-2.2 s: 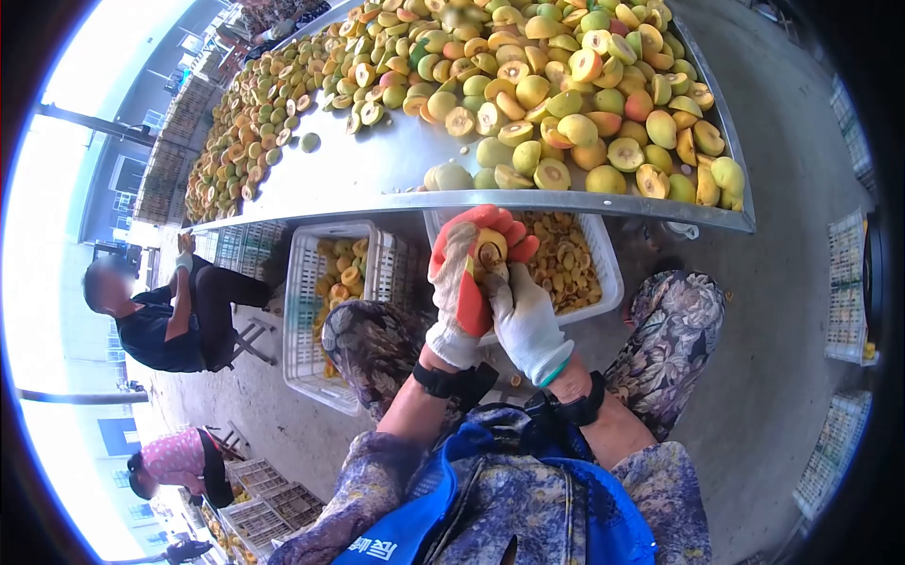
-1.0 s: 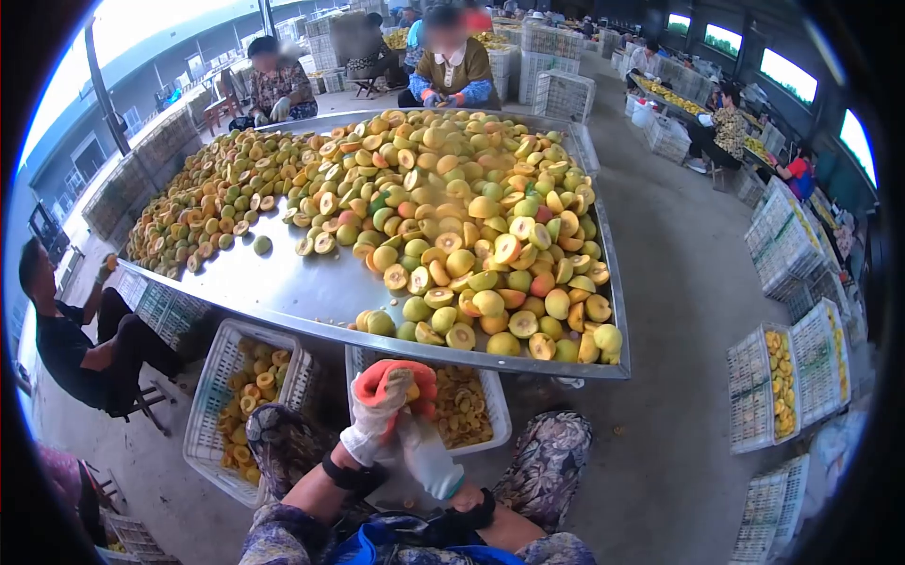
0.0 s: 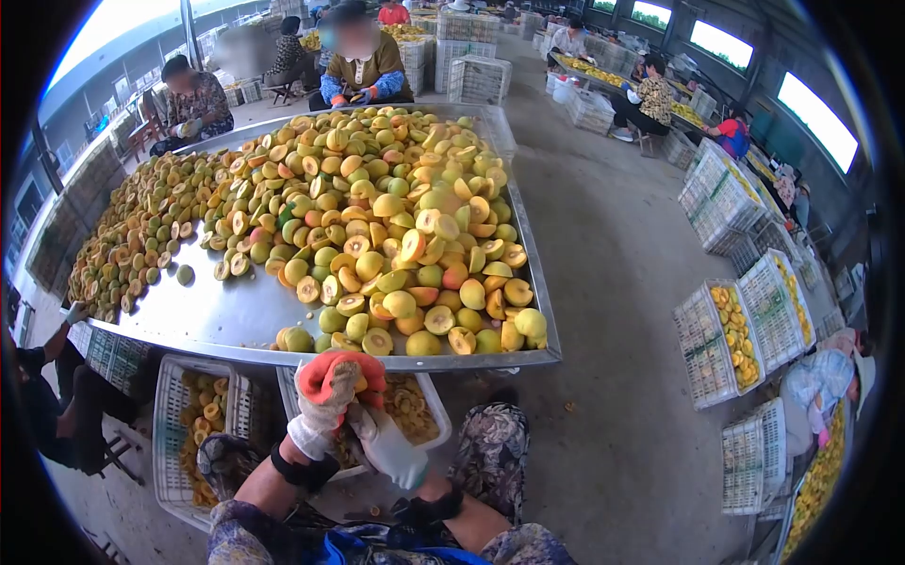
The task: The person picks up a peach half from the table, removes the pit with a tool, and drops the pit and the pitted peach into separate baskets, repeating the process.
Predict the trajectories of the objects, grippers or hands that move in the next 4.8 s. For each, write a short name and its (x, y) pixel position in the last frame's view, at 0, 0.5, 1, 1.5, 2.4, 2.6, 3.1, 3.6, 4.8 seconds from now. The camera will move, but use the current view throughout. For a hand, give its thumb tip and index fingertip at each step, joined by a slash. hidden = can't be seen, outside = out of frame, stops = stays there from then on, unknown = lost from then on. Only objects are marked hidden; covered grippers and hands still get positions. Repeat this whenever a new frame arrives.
metal pitting tool: hidden hidden hidden hidden (343, 422) (346, 419) (356, 400) (361, 372) (291, 426)
yellow peach half: (359, 383) (384, 371) (400, 367) (408, 366) hidden hidden hidden hidden hidden
green-yellow peach half: (298, 339) (298, 339) (298, 339) (298, 339) (298, 339) (298, 339) (296, 339) (294, 339) (269, 425)
left hand: (350, 364)/(369, 368) (372, 346)/(397, 355) (395, 350)/(407, 361) (406, 340)/(418, 362) (236, 342)/(235, 326) (307, 338)/(313, 324) (308, 328)/(314, 314) (289, 328)/(301, 312) (248, 413)/(274, 392)
right hand: (351, 405)/(338, 409) (365, 403)/(355, 396) (377, 387)/(361, 392) (378, 384)/(363, 390) (350, 406)/(339, 428) (353, 404)/(338, 425) (367, 386)/(349, 409) (357, 378)/(346, 391) (286, 438)/(293, 437)

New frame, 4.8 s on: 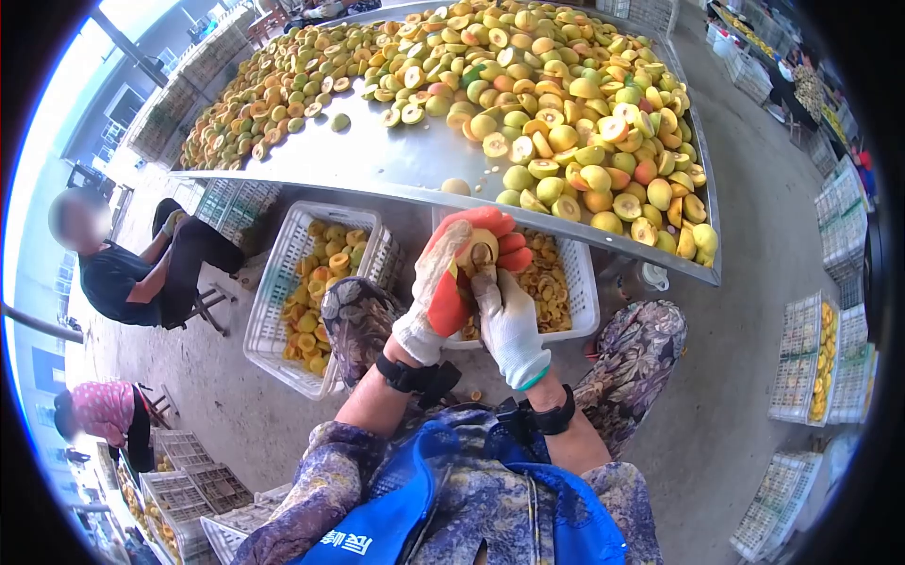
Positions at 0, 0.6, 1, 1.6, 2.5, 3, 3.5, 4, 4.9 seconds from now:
metal pitting tool: (484, 264) (453, 278) hidden hidden hidden hidden hidden (517, 283) (525, 270)
green-yellow peach half: (478, 250) (445, 262) (484, 269) (527, 271) hidden hidden (558, 262) hidden hidden
left hand: (460, 229)/(491, 215) (436, 237)/(458, 237) (478, 243)/(496, 256) (521, 244)/(534, 259) (569, 254)/(565, 269) (539, 257)/(547, 271) (542, 219)/(559, 254) (372, 181)/(365, 166) (454, 173)/(478, 168)
right hand: (477, 275)/(477, 279) (448, 286)/(448, 284) (477, 292)/(466, 317) (506, 295)/(486, 308) (545, 296)/(526, 294) (520, 288)/(493, 296) (561, 280)/(531, 319) (528, 276)/(509, 285) (545, 259)/(503, 273)

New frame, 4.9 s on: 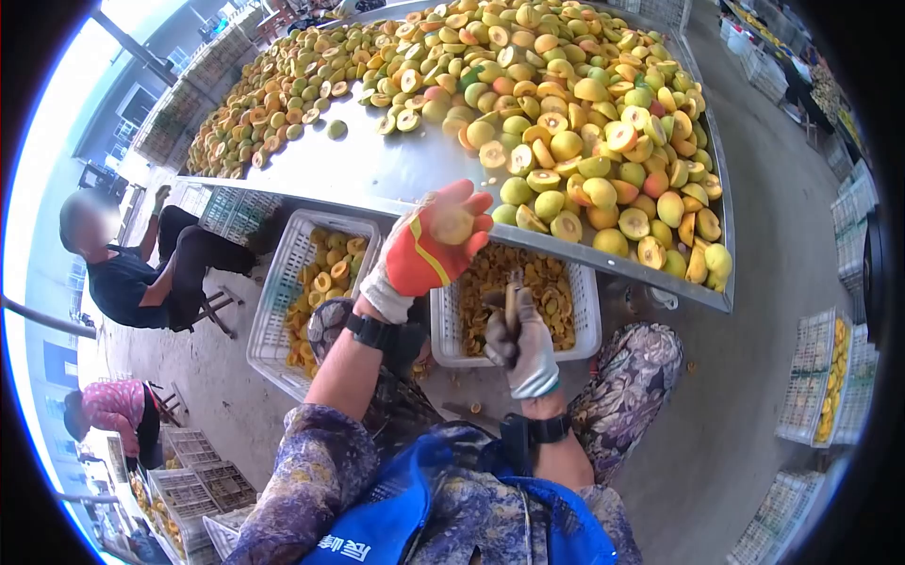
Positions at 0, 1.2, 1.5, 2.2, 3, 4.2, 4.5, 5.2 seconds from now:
metal pitting tool: (512, 301) (492, 304) (490, 308) (497, 310) (492, 312) (476, 328) (471, 334) (501, 317)
yellow peach half: (451, 223) (496, 293) (496, 295) (509, 297) (503, 302) (395, 264) (369, 255) hidden
yellow peach half: (492, 154) (492, 154) (492, 154) (492, 154) (492, 154) (492, 154) (492, 154) (498, 227)
left hand: (435, 196)/(463, 188) (491, 277)/(512, 271) (494, 285)/(514, 277) (512, 284)/(529, 276) (509, 289)/(523, 281) (511, 300)/(519, 307) (337, 212)/(373, 225) (496, 169)/(507, 154)
right hand: (534, 290)/(488, 303) (486, 316)/(482, 310) (487, 318)/(480, 311) (488, 314)/(491, 310) (487, 319)/(489, 306) (511, 331)/(489, 373) (488, 331)/(469, 368) (512, 307)/(493, 315)

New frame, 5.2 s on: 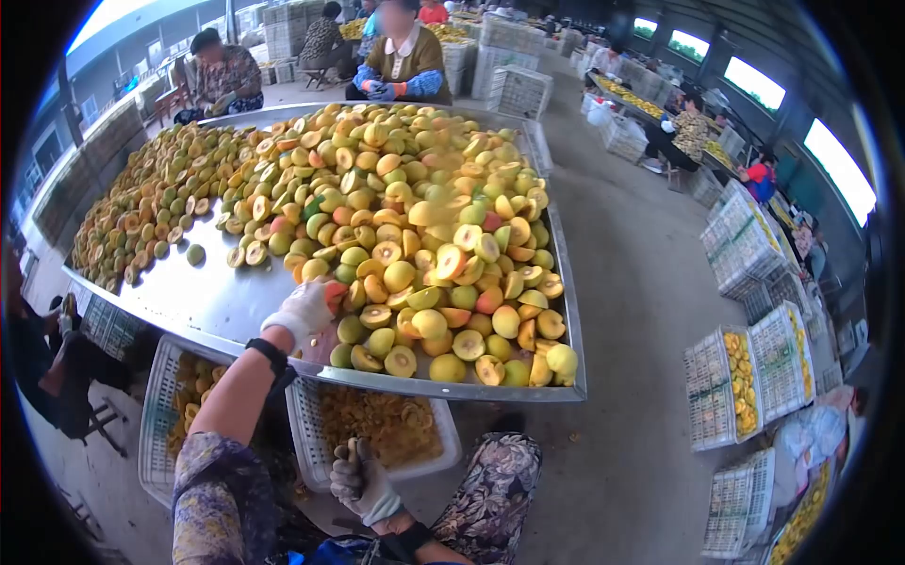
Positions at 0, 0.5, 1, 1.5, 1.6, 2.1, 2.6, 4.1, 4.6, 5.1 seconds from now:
metal pitting tool: (352, 451) (365, 448) (380, 444) (382, 446) (377, 447) (395, 434) (349, 448) hidden hidden hidden
yellow peach half: (332, 376) (342, 464) (352, 447) (345, 448) (341, 452) (329, 443) (339, 440) (359, 456) (369, 468) (381, 481)
left hand: (332, 309)/(342, 292) (339, 469)/(359, 454) (335, 443)/(349, 415) (306, 419)/(354, 408) (307, 416)/(353, 405) (334, 437)/(343, 419) (324, 425)/(346, 409) (355, 432)/(373, 445) (363, 436)/(377, 451) (387, 482)/(390, 479)
right hand: (362, 440)/(343, 450) (362, 444)/(344, 440) (361, 454)/(348, 446) (365, 447)/(357, 445) (361, 448)/(355, 446) (373, 439)/(369, 440) (342, 454)/(341, 453) (350, 470)/(341, 465) (350, 466)/(335, 457) (382, 479)/(364, 511)

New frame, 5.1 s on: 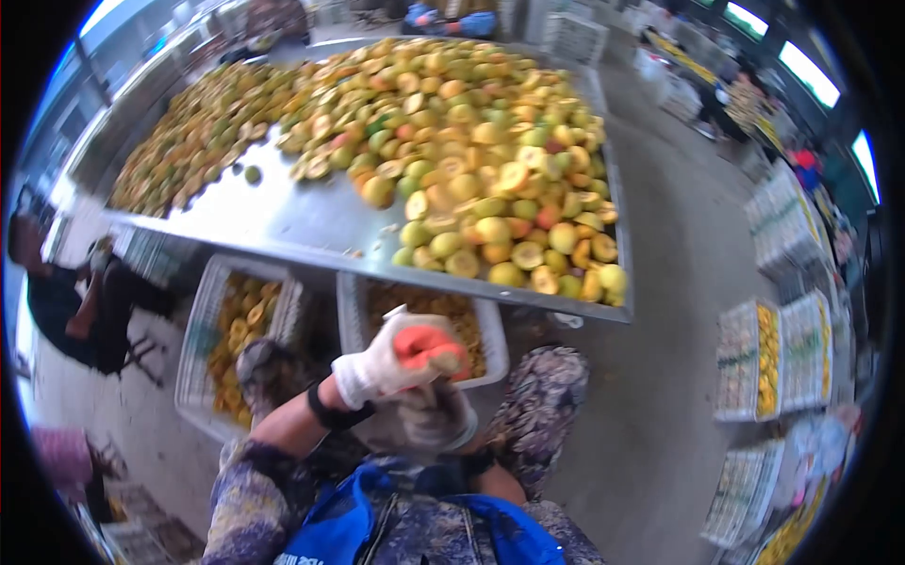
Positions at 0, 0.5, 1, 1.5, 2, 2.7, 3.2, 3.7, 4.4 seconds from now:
metal pitting tool: hidden (415, 349) (416, 346) (425, 331) (426, 348) (436, 341) (430, 335) (411, 341) (405, 347)
yellow-orange peach half: (378, 191) (378, 191) (383, 231) (392, 286) (402, 318) (358, 290) (372, 302) (404, 325) (405, 332)
left hand: (454, 361)/(452, 366) (262, 267)/(262, 254) (379, 208)/(398, 180) (394, 315)/(414, 263) (398, 342)/(430, 298) (334, 280)/(371, 264) (363, 285)/(389, 269) (399, 303)/(419, 295) (402, 319)/(420, 305)
right hand: (441, 370)/(419, 404) (434, 335)/(406, 358) (431, 335)/(406, 357) (422, 338)/(420, 343) (417, 346)/(421, 349) (446, 338)/(418, 360) (429, 343)/(414, 356) (406, 352)/(411, 358) (397, 357)/(399, 357)

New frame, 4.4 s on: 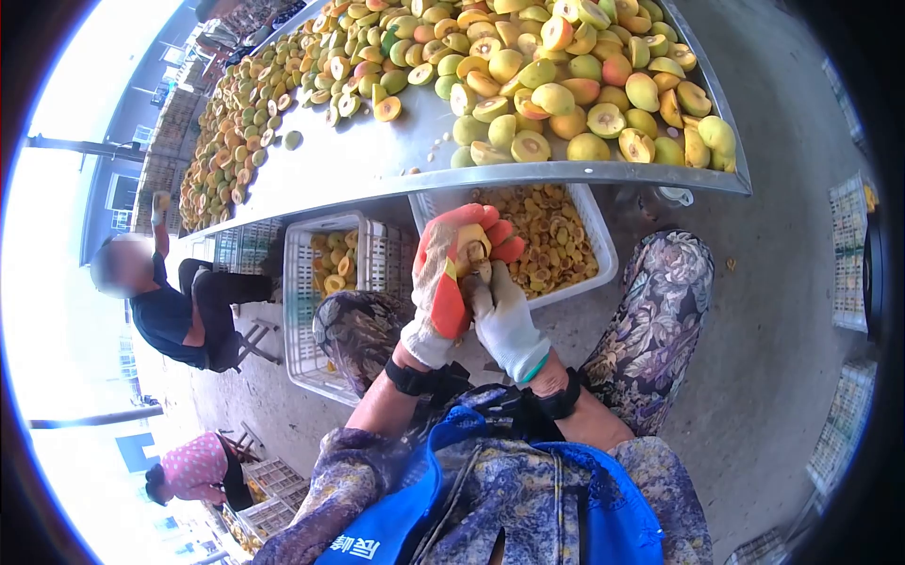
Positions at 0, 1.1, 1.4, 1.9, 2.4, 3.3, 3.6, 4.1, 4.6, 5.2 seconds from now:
metal pitting tool: (479, 264) (483, 268) (481, 273) hidden hidden (494, 278) (499, 268) (505, 258) (511, 247) (474, 270)
yellow-orange peach half: (471, 246) (482, 249) (485, 249) (457, 255) (457, 265) hidden hidden hidden hidden hidden
orange peach half: (387, 109) (387, 109) (387, 109) (387, 109) (387, 109) (387, 109) (410, 146) (477, 263) (458, 241) (465, 255)
left hand: (450, 233)/(474, 209) (450, 234)/(477, 216) (456, 236)/(485, 218) (445, 231)/(486, 232) (457, 242)/(501, 245) (344, 160)/(342, 137) (397, 118)/(408, 105) (467, 277)/(487, 255) (421, 228)/(451, 193) (441, 240)/(469, 220)
right hand: (471, 278)/(476, 277) (475, 281)/(480, 272) (472, 281)/(465, 277) (469, 282)/(460, 302) (468, 290)/(468, 321) (503, 263)/(493, 275) (510, 256)/(490, 273) (510, 237)/(484, 246) (494, 261)/(487, 249) (469, 278)/(472, 275)

